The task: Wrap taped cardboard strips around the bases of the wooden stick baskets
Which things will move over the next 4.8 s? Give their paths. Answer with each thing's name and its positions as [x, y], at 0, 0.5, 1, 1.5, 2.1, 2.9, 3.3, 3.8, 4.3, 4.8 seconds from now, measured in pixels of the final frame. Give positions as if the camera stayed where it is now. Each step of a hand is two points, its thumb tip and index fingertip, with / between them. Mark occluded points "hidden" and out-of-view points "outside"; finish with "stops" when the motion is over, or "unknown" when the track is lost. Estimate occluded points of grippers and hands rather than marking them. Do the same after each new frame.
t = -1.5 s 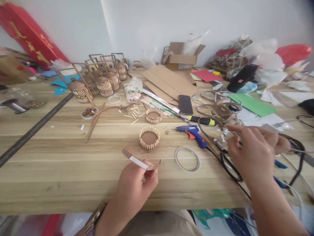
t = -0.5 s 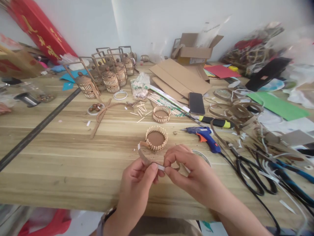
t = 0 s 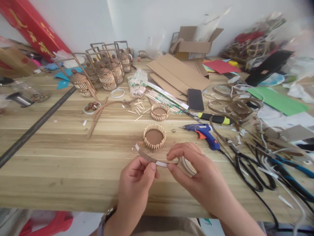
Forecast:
brown cardboard strip with tape: [155, 162] [151, 164] [149, 168] [150, 168] [142, 163] [165, 168] [164, 165] [156, 169] [155, 168] [160, 170]
left hand: [152, 162]/[152, 176] [154, 169]/[158, 176] [156, 172]/[163, 182] [157, 175]/[162, 183] [146, 163]/[149, 170] [167, 173]/[169, 186] [169, 174]/[170, 182] [160, 170]/[160, 179] [156, 175]/[157, 189] [157, 178]/[164, 189]
right hand: [173, 161]/[171, 163] [170, 168]/[166, 167] [173, 171]/[169, 173] [176, 170]/[173, 172] [216, 150]/[218, 149] [209, 149]/[206, 150] [178, 166]/[175, 166] [172, 177]/[171, 178] [173, 185]/[175, 185] [176, 181]/[165, 187]

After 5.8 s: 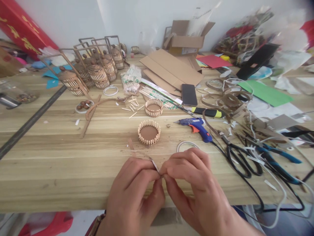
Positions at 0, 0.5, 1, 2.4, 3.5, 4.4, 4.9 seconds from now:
brown cardboard strip with tape: [155, 165] [163, 174] [171, 176] [157, 160] [154, 156] [162, 166] [162, 185]
left hand: [153, 175]/[162, 182] [149, 186]/[156, 198] [150, 193]/[154, 204] [150, 161]/[153, 166] [152, 167]/[161, 170] [150, 169]/[156, 180] unknown
right hand: [173, 173]/[163, 183] [208, 126]/[203, 124] [172, 141]/[166, 133] [175, 173]/[169, 173] [172, 168]/[160, 167] [219, 124]/[217, 120] [245, 118]/[228, 111]

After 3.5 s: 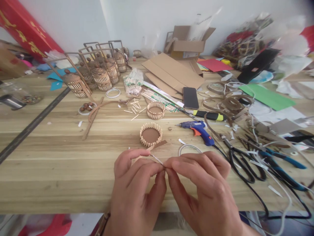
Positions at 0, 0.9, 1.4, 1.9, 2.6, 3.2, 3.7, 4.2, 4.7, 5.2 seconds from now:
brown cardboard strip with tape: [157, 159] [166, 169] [167, 188] [170, 202] [188, 189] [223, 160] [183, 178] [158, 167] [153, 152] [162, 157]
round wooden stick basket: [151, 135] [151, 135] [151, 135] [151, 135] [152, 136] [156, 162] [155, 189] [150, 174] [151, 163] [151, 165]
left hand: [155, 170]/[164, 173] [154, 172]/[159, 183] unknown
right hand: [175, 172]/[163, 170] [221, 128]/[220, 124] [247, 123]/[230, 115] [232, 124]/[223, 120] [187, 170]/[188, 176] [202, 156]/[202, 157] [176, 192]/[180, 185] [161, 167]/[165, 169] [155, 154]/[160, 157] [165, 150]/[175, 157]

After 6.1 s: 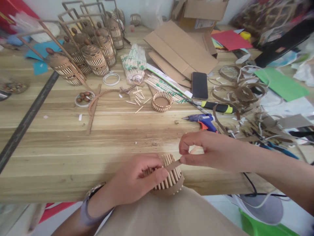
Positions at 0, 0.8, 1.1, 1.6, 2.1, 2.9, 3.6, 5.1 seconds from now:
brown cardboard strip with tape: [174, 165] [180, 181] [181, 182] [183, 176] [180, 188] [176, 169] [176, 173] [177, 180]
round wooden stick basket: [167, 176] [175, 189] [176, 191] [173, 188] [177, 191] [168, 176] [162, 178] [166, 185]
left hand: [169, 169]/[155, 184] [178, 191]/[169, 207] [179, 195]/[171, 210] [177, 190]/[168, 206] [176, 193]/[169, 208] [176, 178]/[160, 190] [167, 179]/[156, 194] [172, 193]/[157, 213]
right hand: [178, 158]/[186, 159] [181, 167]/[183, 168] [182, 169]/[183, 168] [184, 156]/[189, 169] [183, 185]/[176, 180] [180, 163]/[181, 157] [185, 166]/[190, 170] [177, 163]/[179, 167]

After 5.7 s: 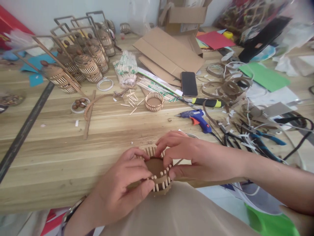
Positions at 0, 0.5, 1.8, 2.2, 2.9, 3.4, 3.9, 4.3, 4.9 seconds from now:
brown cardboard strip with tape: [167, 176] [161, 176] [166, 172] [164, 164] [181, 167] [180, 164] [177, 164] [177, 166] [161, 139]
round wooden stick basket: [157, 170] [156, 168] [155, 161] [154, 158] [148, 145] [146, 139] [147, 139] [148, 138] [150, 138]
left hand: [153, 180]/[156, 191] [153, 174]/[154, 180] [152, 175]/[153, 184] [159, 164]/[160, 173] [150, 153]/[151, 160] [147, 148]/[150, 151] [143, 148]/[149, 152] [152, 145]/[152, 149] [149, 148]/[151, 153]
right hand: [167, 177]/[169, 180] [162, 176]/[167, 183] [170, 159]/[168, 167] [167, 158]/[164, 163] [206, 122]/[200, 126] [163, 140]/[157, 141] [160, 139]/[159, 146] [160, 140]/[159, 145] [168, 136]/[160, 139]

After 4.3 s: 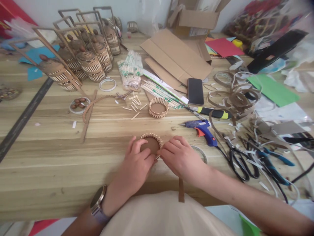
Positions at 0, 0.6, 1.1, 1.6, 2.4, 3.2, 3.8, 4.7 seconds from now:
brown cardboard strip with tape: [181, 184] [164, 150] [164, 151] [163, 152] [165, 156] [162, 150] [163, 151] [157, 145]
left hand: [154, 157]/[153, 161] [151, 159]/[151, 164] [161, 158]/[159, 157] [162, 157]/[160, 155] [159, 155]/[157, 161] [162, 153]/[161, 156] [157, 156]/[153, 157] [155, 154]/[152, 156]
right hand: [163, 153]/[161, 156] [172, 148]/[163, 151] [169, 148]/[166, 153] [167, 150]/[164, 155] [171, 153]/[171, 156] [168, 148]/[166, 152] [170, 147]/[168, 150] [162, 141]/[160, 146]

